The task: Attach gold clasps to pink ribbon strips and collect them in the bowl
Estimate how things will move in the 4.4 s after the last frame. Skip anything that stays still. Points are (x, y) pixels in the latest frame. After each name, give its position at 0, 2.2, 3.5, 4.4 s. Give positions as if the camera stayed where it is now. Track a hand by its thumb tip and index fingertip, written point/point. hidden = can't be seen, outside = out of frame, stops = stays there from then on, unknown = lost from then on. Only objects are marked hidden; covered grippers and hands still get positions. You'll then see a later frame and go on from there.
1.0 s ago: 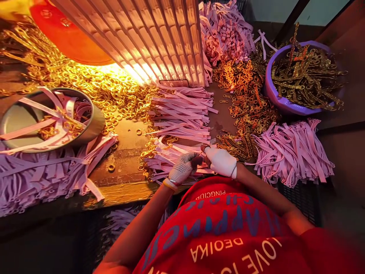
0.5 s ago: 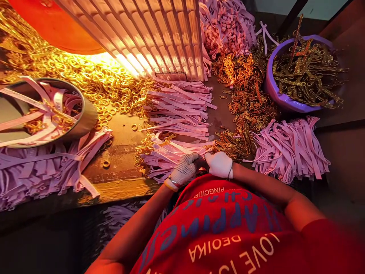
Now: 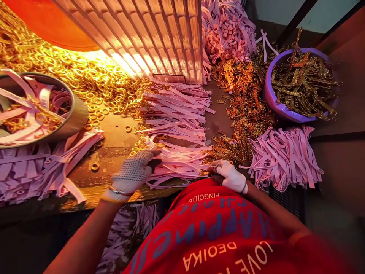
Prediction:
left hand: (159, 160)/(161, 154) (200, 167)/(204, 165) (203, 162)/(199, 171) (201, 138)/(205, 132)
right hand: (210, 177)/(210, 173) (209, 163)/(204, 161) (210, 164)/(203, 156) (211, 152)/(210, 154)

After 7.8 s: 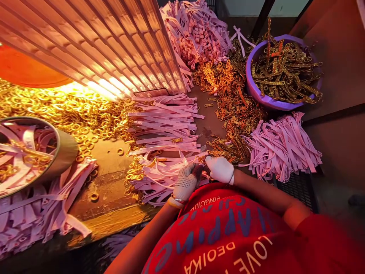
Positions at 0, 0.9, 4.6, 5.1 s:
right hand: (209, 167)/(207, 163) (211, 169)/(210, 168) (195, 157)/(192, 156) (192, 151)/(189, 154)

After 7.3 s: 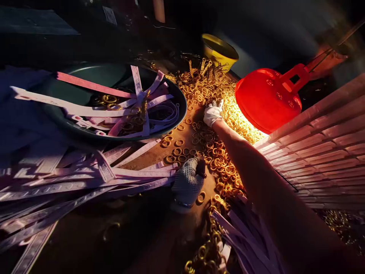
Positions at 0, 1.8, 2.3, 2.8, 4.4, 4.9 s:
right hand: (206, 112)/(203, 113) outside outside unknown

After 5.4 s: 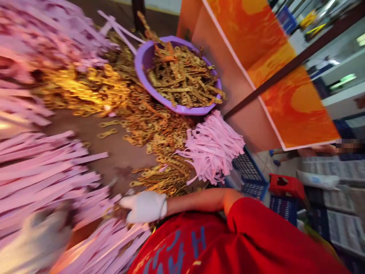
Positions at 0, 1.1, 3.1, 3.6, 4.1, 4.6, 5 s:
pink ribbon strip: hidden (69, 263) (85, 252) hidden hidden hidden hidden
left hand: (130, 191)/(124, 183) (112, 260)/outside outside (106, 261)/(120, 233) (124, 248)/(132, 240) (140, 252)/(141, 247) (141, 249)/(140, 258)
right hand: (127, 216)/(128, 212) (134, 244)/(123, 241) (157, 199)/(155, 196) (181, 160)/(177, 157) (168, 183)/(159, 180) (140, 244)/(117, 245) (151, 237)/(146, 232)

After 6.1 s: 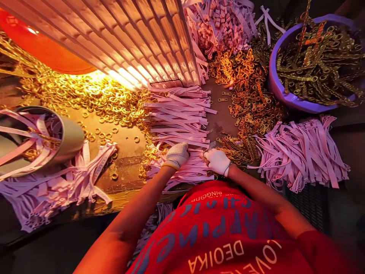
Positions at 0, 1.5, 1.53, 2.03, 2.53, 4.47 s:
pink ribbon strip: (194, 155) (188, 156) (187, 155) (185, 159) (187, 164) hidden
gold clasp: hidden (205, 162) (204, 160) (208, 163) (212, 161) hidden
left hand: (188, 151)/(188, 148) (208, 176)/(205, 177) (208, 175)/(206, 176) (207, 176)/(205, 176) (161, 168)/(162, 167) unknown
right hand: (208, 160)/(207, 158) (209, 171)/(206, 168) (209, 171)/(206, 167) (210, 176)/(208, 169) (217, 173)/(216, 167) (217, 171)/(211, 160)

